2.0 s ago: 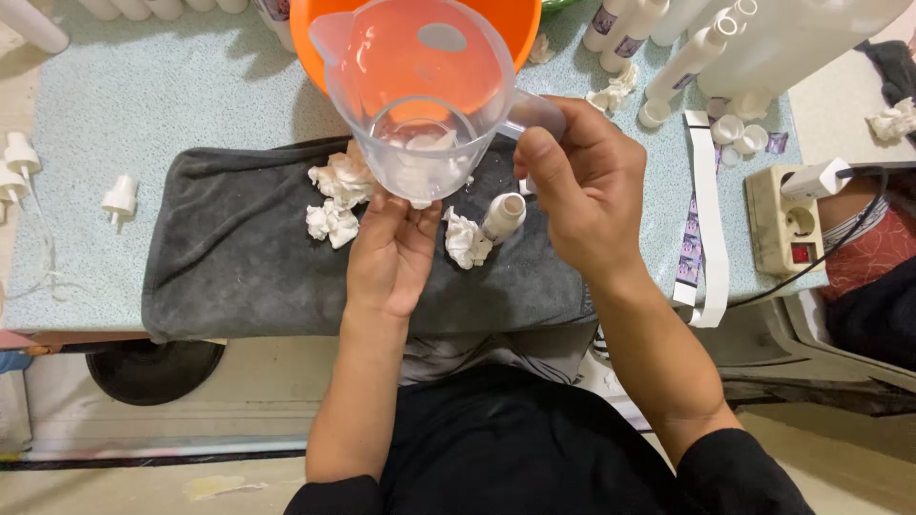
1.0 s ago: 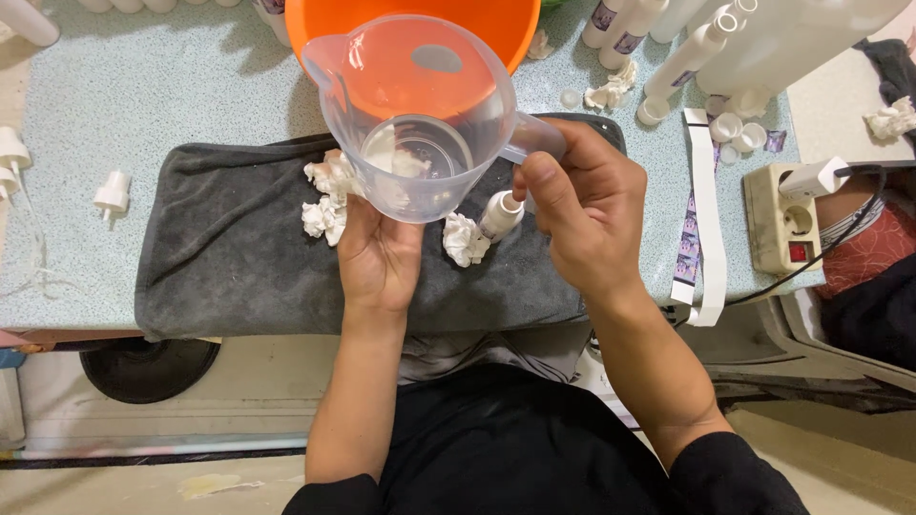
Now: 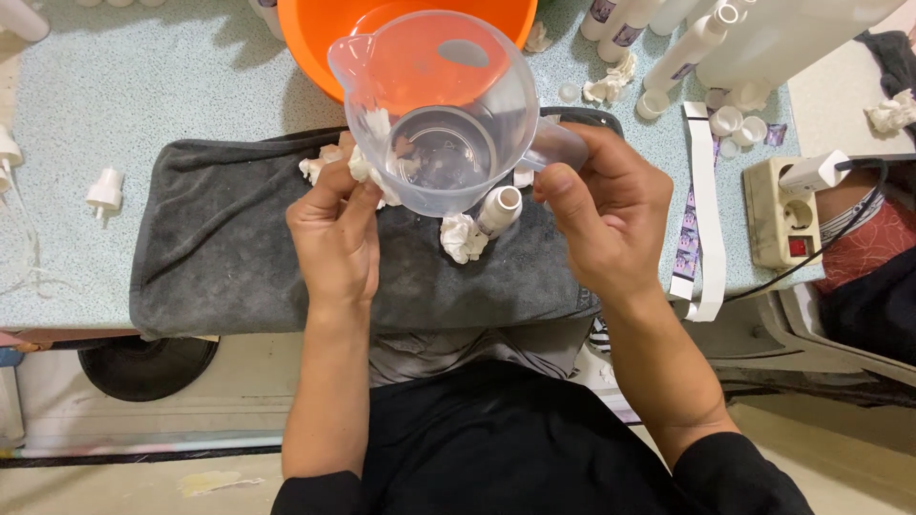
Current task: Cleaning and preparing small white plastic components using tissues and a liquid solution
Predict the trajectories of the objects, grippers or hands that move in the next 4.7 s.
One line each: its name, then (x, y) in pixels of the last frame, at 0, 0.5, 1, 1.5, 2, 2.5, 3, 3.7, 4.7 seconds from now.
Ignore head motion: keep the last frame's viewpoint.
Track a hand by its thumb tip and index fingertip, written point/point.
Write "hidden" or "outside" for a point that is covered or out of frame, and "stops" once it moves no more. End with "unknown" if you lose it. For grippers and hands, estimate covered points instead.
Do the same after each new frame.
clear plastic measuring jug: (439, 112) (424, 125) (469, 84) (506, 71) (532, 60) (597, 55) (596, 95) (595, 117) (580, 136)
crumpled white tissue: (369, 149) (333, 138) (340, 149) (366, 185) (347, 174) stops
left hand: (379, 180)/(375, 168) (350, 162)/(341, 140) (345, 154)/(336, 147) (369, 193)/(377, 173) (201, 187)/(257, 147) (415, 265)/(414, 245) (484, 243)/(465, 220) (444, 244)/(434, 232) (441, 242)/(430, 231)
right hand: (551, 170)/(543, 135) (514, 190)/(508, 155) (583, 140)/(566, 111) (629, 114)/(607, 86) (665, 92)/(635, 66) (689, 79)/(722, 56) (747, 81)/(750, 29) (715, 33)/(723, 11) (672, 42)/(666, 26)

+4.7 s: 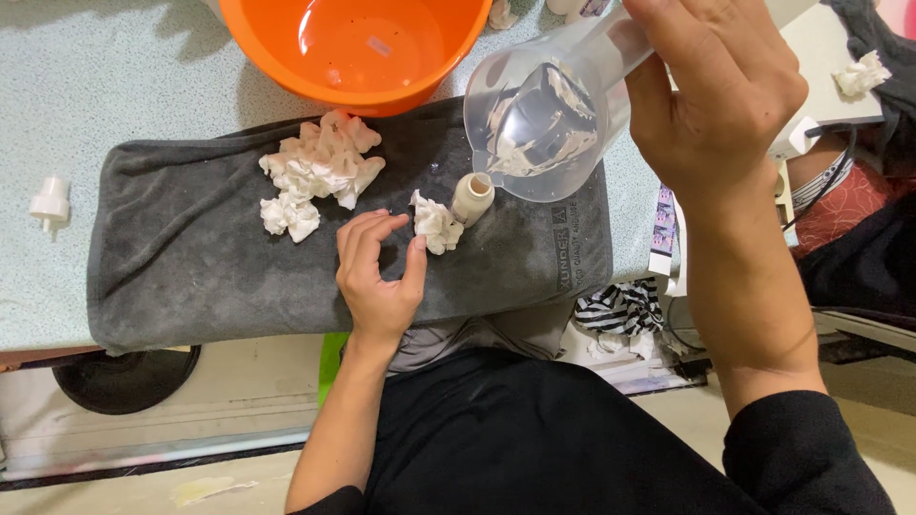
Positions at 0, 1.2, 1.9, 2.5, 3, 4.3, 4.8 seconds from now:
right hand: (638, 11)/outside (635, 14)/outside (634, 13)/(626, 2) (629, 17)/(620, 9) (638, 16)/(614, 11) stops

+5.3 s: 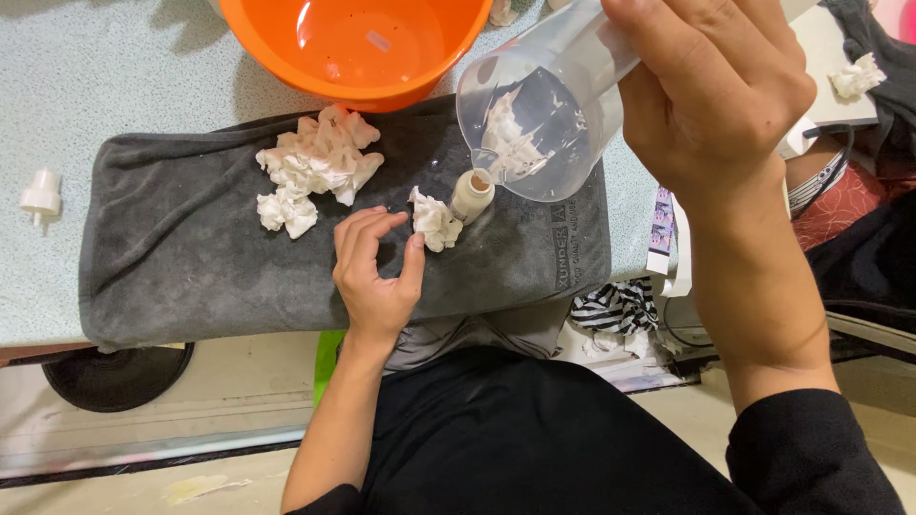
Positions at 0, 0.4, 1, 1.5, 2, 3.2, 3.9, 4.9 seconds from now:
clear plastic measuring jug: (538, 112) (538, 112) (537, 109) (555, 109) (577, 107) (587, 102) (542, 108) (484, 142)
small white plastic bottle: (472, 193) (472, 193) (472, 193) (472, 193) (472, 193) (477, 196) (437, 209) hidden
left hand: (414, 233)/(403, 223) (415, 232)/(405, 223) (414, 232)/(404, 222) (415, 231)/(405, 221) (416, 232)/(406, 222) (502, 219)/(458, 185) (474, 222)/(425, 195) unknown
right hand: (639, 10)/(615, 5) (640, 9)/(613, 6) (635, 8)/(610, 6) (659, 16)/outside (650, 67)/(664, 38) (663, 130)/(697, 97) (605, 132)/(644, 108) (607, 177)/(629, 138)

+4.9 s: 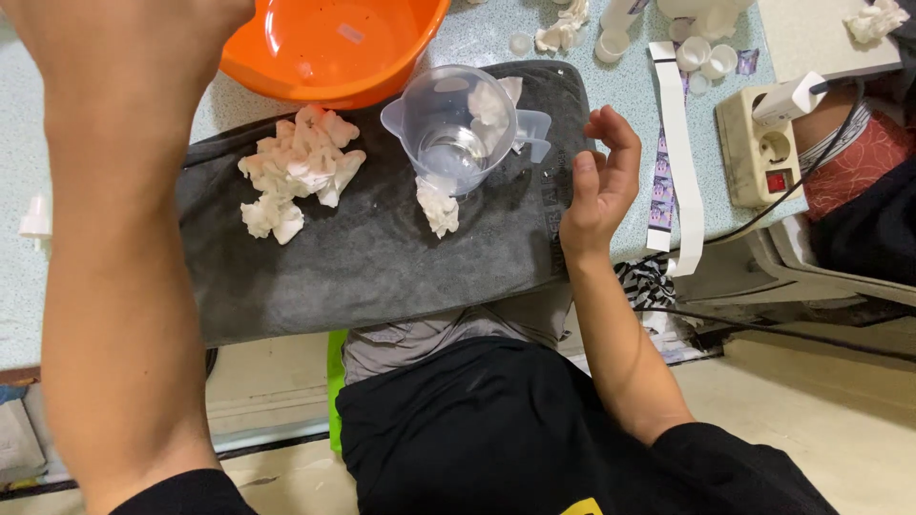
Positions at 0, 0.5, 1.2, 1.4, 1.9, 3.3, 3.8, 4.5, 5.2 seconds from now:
small white plastic bottle: hidden hidden (239, 34) (236, 38) (378, 216) (387, 222) stops
crumpled white tissue: (492, 109) (492, 109) (492, 109) (492, 109) (492, 109) (603, 158) (489, 276) (488, 294) (567, 174)
right hand: (585, 155)/(607, 111) (589, 152)/(606, 114) (595, 154)/(607, 121) (596, 154)/(607, 122) (601, 147)/(606, 122) (675, 176)/(674, 172) (525, 305)/(517, 281) (484, 306)/(486, 284) (569, 180)/(582, 157)

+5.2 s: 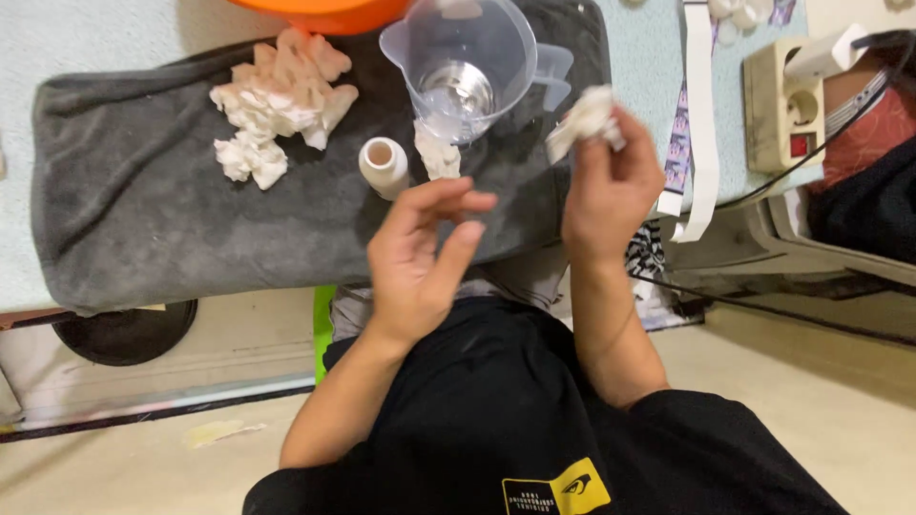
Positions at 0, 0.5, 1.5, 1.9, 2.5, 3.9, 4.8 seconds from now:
crumpled white tissue: (268, 107) (268, 107) (268, 107) (268, 107) (268, 107) (247, 106) (276, 106)
crumpled white tissue: (585, 122) (624, 82) (567, 82) (556, 93) (572, 80) stops
left hand: (478, 224)/(465, 181) (426, 255)/(426, 235) (314, 300)/(320, 274) (242, 177)/(217, 155) (229, 196)/(216, 187) (245, 125)/(236, 122) (268, 132)/(265, 125)
right hand: (586, 130)/(602, 104) (631, 98)/(639, 71) (583, 100)/(588, 53) (580, 72)/(571, 46) (629, 40)/(646, 7) (605, 111)/(632, 92) (607, 110)/(630, 89)

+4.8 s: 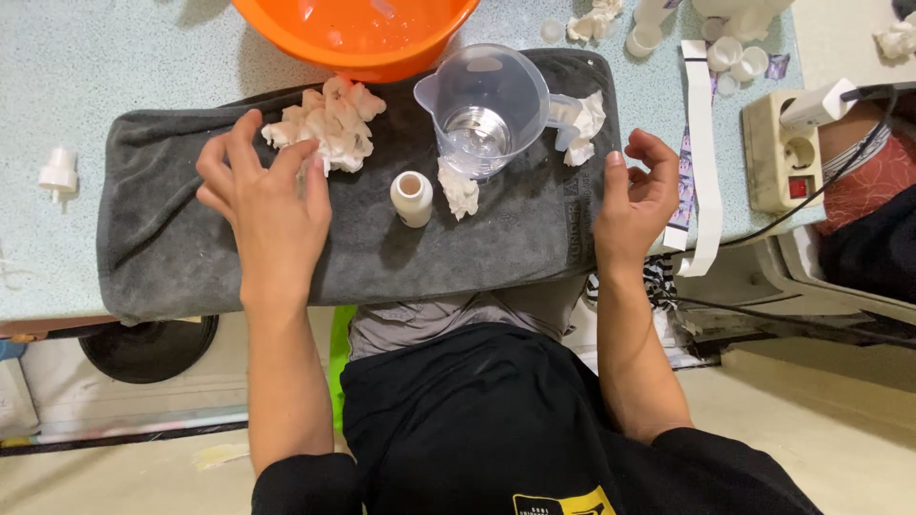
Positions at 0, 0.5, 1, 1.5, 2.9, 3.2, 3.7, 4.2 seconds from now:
crumpled white tissue: (458, 189) (458, 189) (456, 183) (483, 220) (470, 267) (299, 220) (264, 137) (259, 147)
left hand: (312, 164)/(310, 157) (322, 205)/(309, 183) (441, 270)/(438, 254) (477, 273)/(478, 235) (467, 284)/(471, 273) (294, 245)/(293, 234) (253, 171)/(254, 155) (264, 193)/(268, 172)
right hand: (614, 154)/(635, 137) (617, 159)/(616, 146) (467, 209)/(464, 201) (507, 261)/(505, 254) (514, 269)/(520, 258) (553, 229)/(566, 216) (545, 232)/(554, 220) (557, 225)/(570, 207)

